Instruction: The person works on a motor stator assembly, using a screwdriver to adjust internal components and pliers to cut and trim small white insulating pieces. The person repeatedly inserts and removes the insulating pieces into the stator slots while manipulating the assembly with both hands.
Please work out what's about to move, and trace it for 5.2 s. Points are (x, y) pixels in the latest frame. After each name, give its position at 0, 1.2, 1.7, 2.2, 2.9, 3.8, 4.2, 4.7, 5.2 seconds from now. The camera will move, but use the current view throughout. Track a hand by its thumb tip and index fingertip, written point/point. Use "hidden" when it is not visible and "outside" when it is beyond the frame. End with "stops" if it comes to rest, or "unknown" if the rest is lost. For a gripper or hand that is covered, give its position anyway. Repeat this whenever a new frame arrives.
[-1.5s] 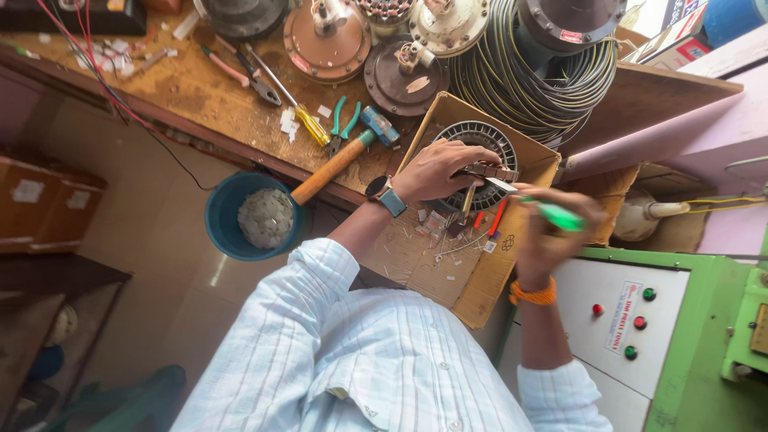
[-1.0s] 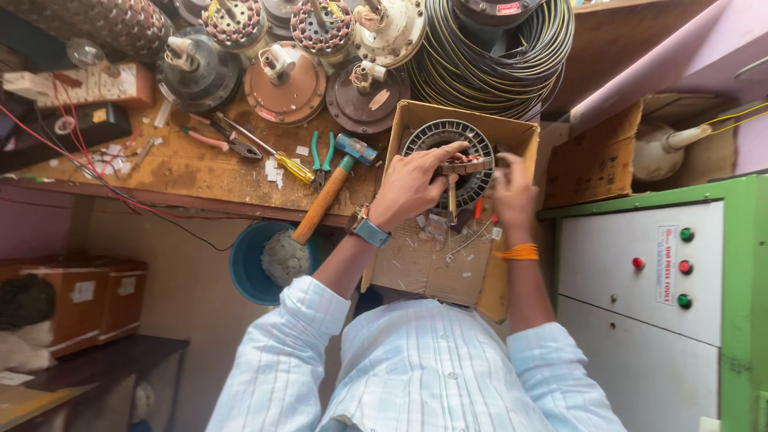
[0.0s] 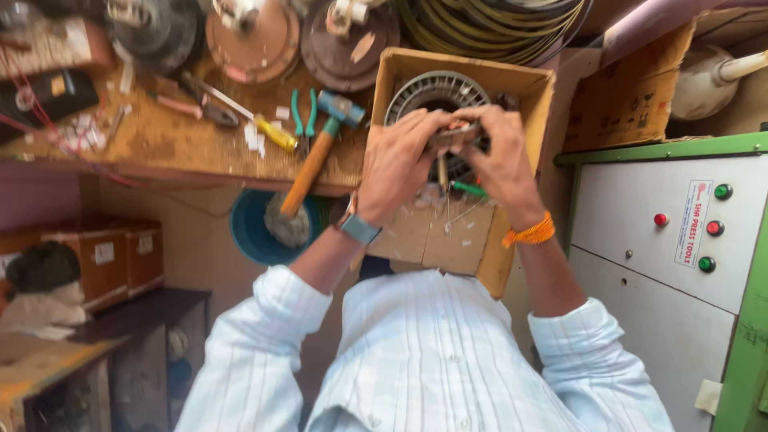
copper-wound stator with shaft: (449, 137) (436, 150) stops
small white insulating piece: hidden (413, 260) (459, 233) (445, 237) (434, 210) (452, 210) (446, 209) (438, 194) (443, 196)
long steel scissors: hidden hidden hidden (536, 201) (579, 198) (463, 248) (460, 245) (554, 227) (505, 210)
left hand: (443, 149)/(452, 125) (341, 214)/(361, 179) (435, 248)/(436, 224) (446, 241)/(455, 229) (426, 213)/(435, 201) (448, 202)/(450, 202) (444, 201)/(445, 200) (427, 187)/(435, 188) (432, 184)/(436, 194)
right hand: (449, 146)/(458, 112) (420, 269)/(424, 265) (462, 237)/(465, 229) (540, 218)/(543, 219) (541, 218)/(548, 201) (452, 311)/(440, 274) (458, 311)/(446, 280) (507, 285)/(485, 231) (440, 210)/(457, 192)

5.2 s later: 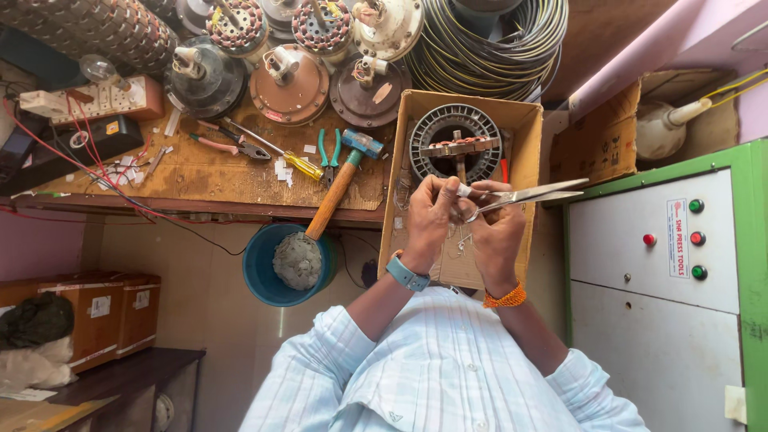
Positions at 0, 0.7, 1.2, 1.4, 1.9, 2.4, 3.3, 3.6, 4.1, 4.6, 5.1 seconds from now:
small white insulating piece: (463, 191) (473, 183) (476, 175) (479, 177) (466, 173) (457, 181) (459, 180) (458, 181) (450, 185) (467, 180) (488, 193)
long steel scissors: (518, 197) (537, 159) (545, 141) (541, 140) (491, 206) (471, 205) (475, 209) (473, 206) (469, 214) (555, 174) (556, 169)
left hand: (454, 181)/(455, 193) (468, 177)/(470, 187) (471, 186)/(476, 146) (478, 189)/(489, 166) (461, 167)/(465, 161) (453, 173)/(455, 169) (455, 172)/(458, 169) (454, 173)/(456, 170) (447, 177)/(448, 177) (454, 179)/(458, 179) (480, 197)/(482, 190)
right hand: (462, 200)/(476, 185) (481, 176)/(494, 168) (490, 174)/(499, 162) (492, 179)/(497, 164) (488, 252)/(461, 224) (471, 271)/(454, 243) (469, 268)/(453, 242) (473, 268)/(458, 244) (471, 270)/(461, 253) (491, 204)/(502, 176) (496, 198)/(506, 181)

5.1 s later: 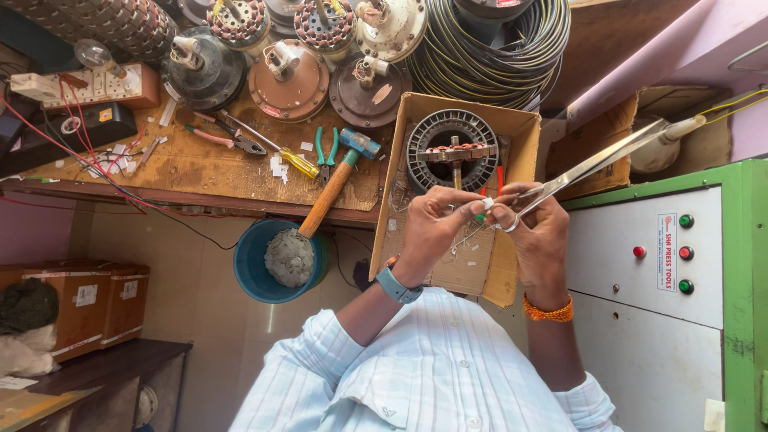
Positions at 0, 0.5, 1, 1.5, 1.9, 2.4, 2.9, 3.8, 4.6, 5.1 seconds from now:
small white insulating piece: (487, 204) (459, 196) (450, 190) (479, 209) (491, 216) (463, 195) (454, 192) (434, 204) (469, 224) (457, 233)
long steel scissors: (556, 185) (472, 231) (476, 228) (557, 202) (552, 190) (471, 231) (464, 225) hidden hidden hidden
left hand: (480, 208)/(482, 200) (454, 195)/(458, 191) (445, 185)/(449, 183) (469, 211)/(467, 211) (483, 224)/(486, 209) (457, 189)/(462, 187) (449, 189)/(452, 187) (429, 207)/(427, 200) (462, 223)/(464, 222) (453, 236)/(453, 229)
right hand: (496, 210)/(506, 193) (470, 297)/(459, 266) (475, 286)/(468, 272) (486, 216)/(500, 194) (491, 222)/(500, 206) (461, 299)/(446, 259) (461, 294)/(446, 259) (531, 227)/(535, 219) (475, 225)/(479, 219) (459, 236)/(464, 232)

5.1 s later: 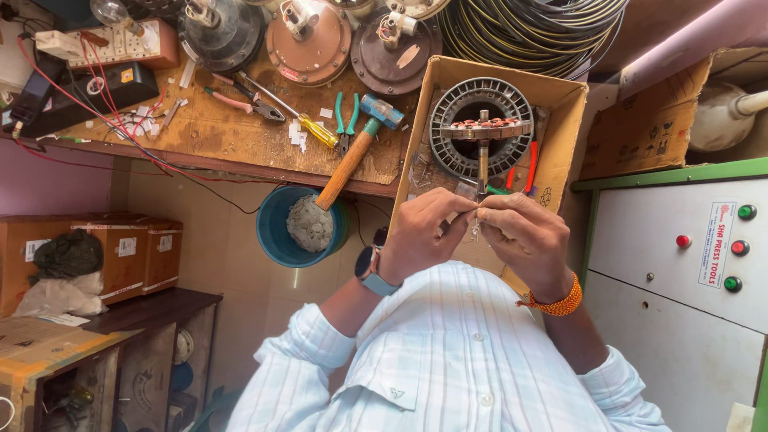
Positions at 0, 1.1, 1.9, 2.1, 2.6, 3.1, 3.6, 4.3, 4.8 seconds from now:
small white insulating piece: (476, 212) (486, 199) (481, 200) (480, 194) (475, 185) (477, 180) (478, 185) (483, 195) (527, 184)
left hand: (472, 215)/(472, 207) (488, 205)/(490, 192) (471, 203)/(473, 194) (472, 199)/(473, 194) (473, 194)/(469, 188) (471, 182)/(471, 174) (460, 173)/(471, 176) (478, 215)/(479, 201) (493, 195)/(506, 145)
right hand: (478, 215)/(483, 212) (496, 202)/(494, 196) (481, 202)/(489, 194) (479, 202)/(486, 200) (483, 186)/(480, 174) (482, 184)/(478, 174) (501, 170)/(494, 162) (486, 196)/(485, 193) (535, 190)/(534, 187)

